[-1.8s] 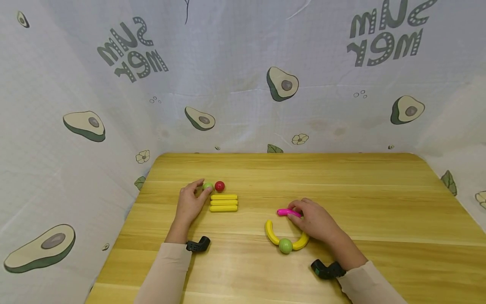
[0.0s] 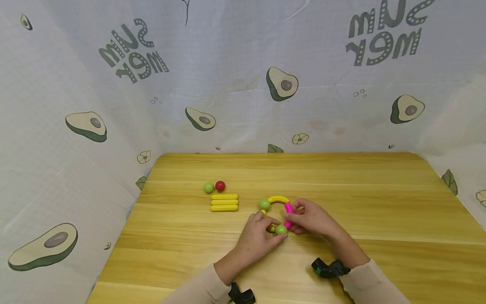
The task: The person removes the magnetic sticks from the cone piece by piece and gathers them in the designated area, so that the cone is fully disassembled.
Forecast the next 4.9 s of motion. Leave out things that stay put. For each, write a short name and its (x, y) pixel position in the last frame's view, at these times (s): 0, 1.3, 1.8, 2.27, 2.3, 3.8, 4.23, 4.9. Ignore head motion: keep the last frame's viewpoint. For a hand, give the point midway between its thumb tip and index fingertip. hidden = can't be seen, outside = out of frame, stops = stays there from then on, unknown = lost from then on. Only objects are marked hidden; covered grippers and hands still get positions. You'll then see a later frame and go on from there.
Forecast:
pink curved magnetic stick: (290, 215) (317, 203) stops
yellow curved magnetic stick: (279, 198) (286, 202) (289, 205) (291, 212) (291, 212) (328, 201) (326, 203) hidden
green ball: (264, 205) (269, 206) (272, 207) (275, 211) (275, 212) (272, 223) (272, 223) (267, 217)
yellow curved magnetic stick: (267, 222) (268, 222) (269, 222) (269, 228) (268, 229) (268, 243) (269, 244) (268, 239)
green ball: (281, 231) (279, 235) (278, 237) (278, 244) (277, 245) (280, 258) (281, 258) (283, 249)
left hand: (293, 233) (289, 237) (290, 240) (288, 233) (287, 232) (284, 226) (283, 226) (280, 217)
right hand: (296, 217) (327, 206) (320, 203) (299, 216) (299, 217) (337, 203) (336, 206) (309, 208)

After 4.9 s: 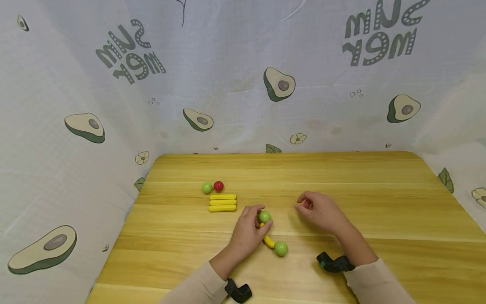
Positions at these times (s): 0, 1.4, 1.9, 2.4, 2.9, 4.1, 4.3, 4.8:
green ball: (265, 217) (223, 184) (192, 183) (193, 188) stops
yellow curved magnetic stick: (267, 238) (271, 225) stops
green ball: (281, 248) (288, 227) stops
left hand: (278, 217) (235, 183) (199, 181) stops
right hand: (307, 208) (286, 233) (285, 232) (285, 231) stops

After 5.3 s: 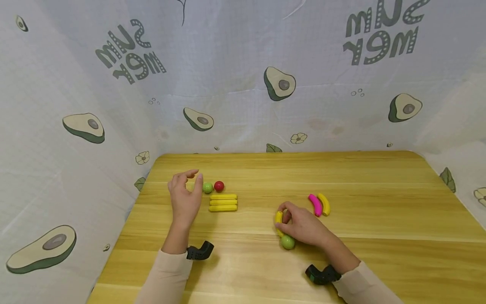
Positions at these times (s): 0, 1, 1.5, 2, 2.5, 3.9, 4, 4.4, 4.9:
yellow curved magnetic stick: (279, 223) (280, 214) (280, 212) (293, 197) (336, 194) (334, 203) (334, 203) (334, 204) hidden
green ball: (288, 241) (268, 227) (270, 227) (270, 231) (271, 230) (196, 176) (198, 176) (200, 177) hidden
left hand: (209, 175) (280, 230) (282, 230) (283, 235) (284, 233) (203, 173) (205, 174) (207, 176) unknown
right hand: (286, 221) (286, 216) (287, 211) (302, 197) (345, 191) (344, 202) stops

